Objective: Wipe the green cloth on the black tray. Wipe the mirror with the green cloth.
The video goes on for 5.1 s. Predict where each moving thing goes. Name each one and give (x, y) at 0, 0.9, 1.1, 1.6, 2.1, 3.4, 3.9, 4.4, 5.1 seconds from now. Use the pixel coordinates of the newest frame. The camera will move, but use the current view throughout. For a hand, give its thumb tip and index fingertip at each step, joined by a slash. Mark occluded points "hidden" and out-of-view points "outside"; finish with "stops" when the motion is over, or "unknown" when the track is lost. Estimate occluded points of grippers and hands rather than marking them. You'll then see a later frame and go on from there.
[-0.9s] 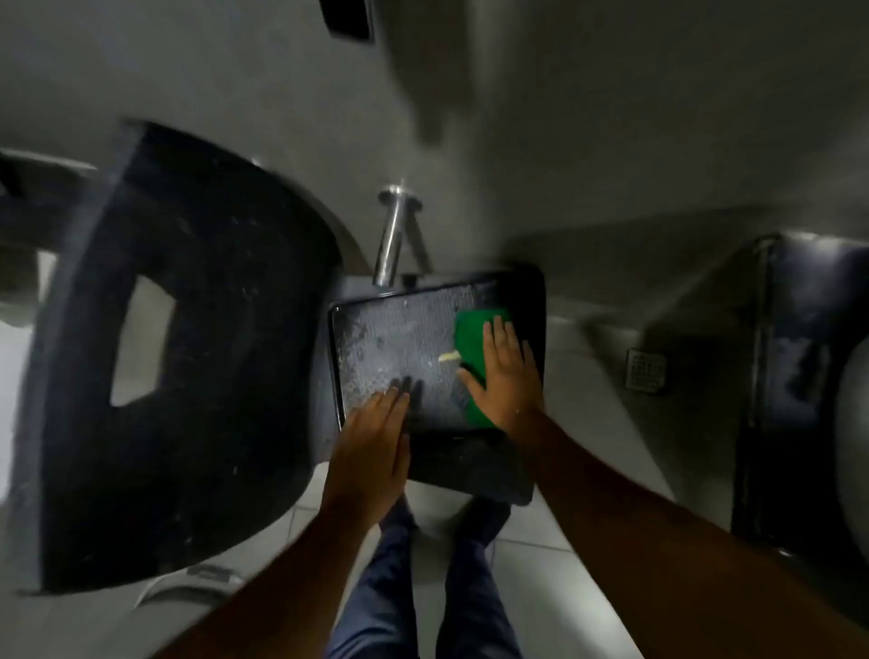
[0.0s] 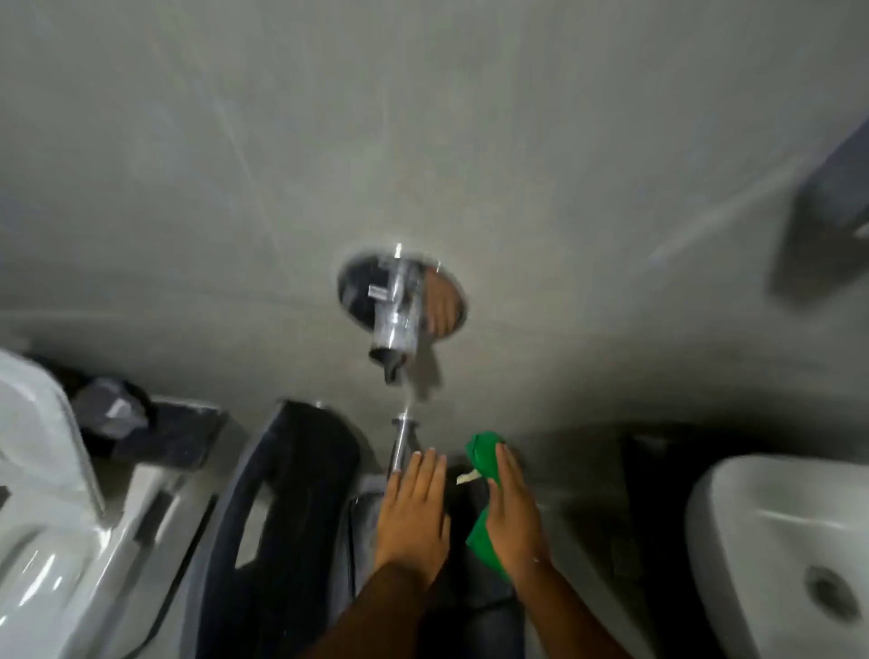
green cloth: (485, 489) hidden outside outside outside hidden hidden outside outside

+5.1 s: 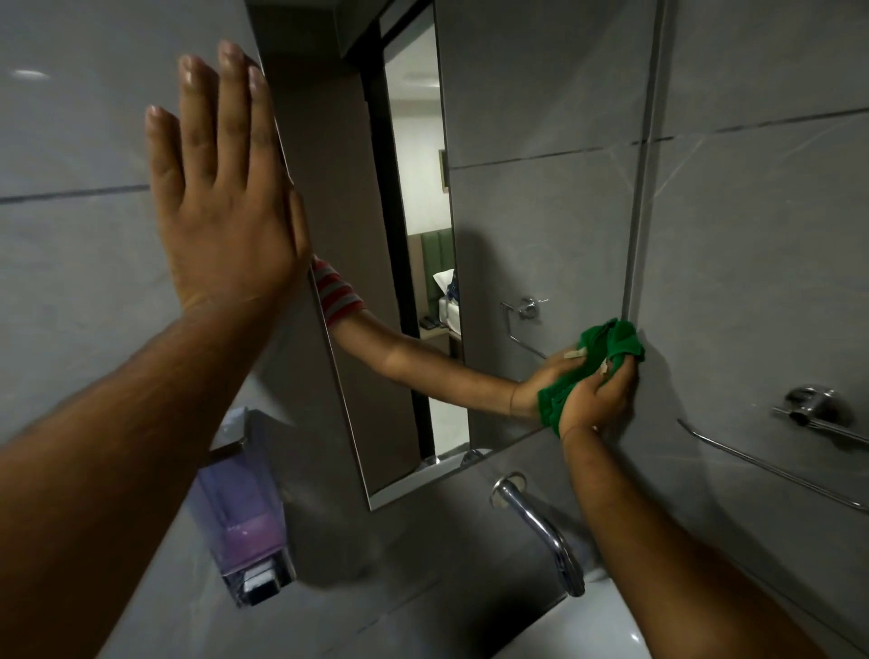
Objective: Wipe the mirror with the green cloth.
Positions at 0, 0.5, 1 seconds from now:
green cloth: (597, 364) (336, 353) outside
left hand: (281, 176)/(232, 75) (170, 445)/(123, 341) outside
right hand: (605, 370)/(627, 355) (339, 392)/(372, 324) outside

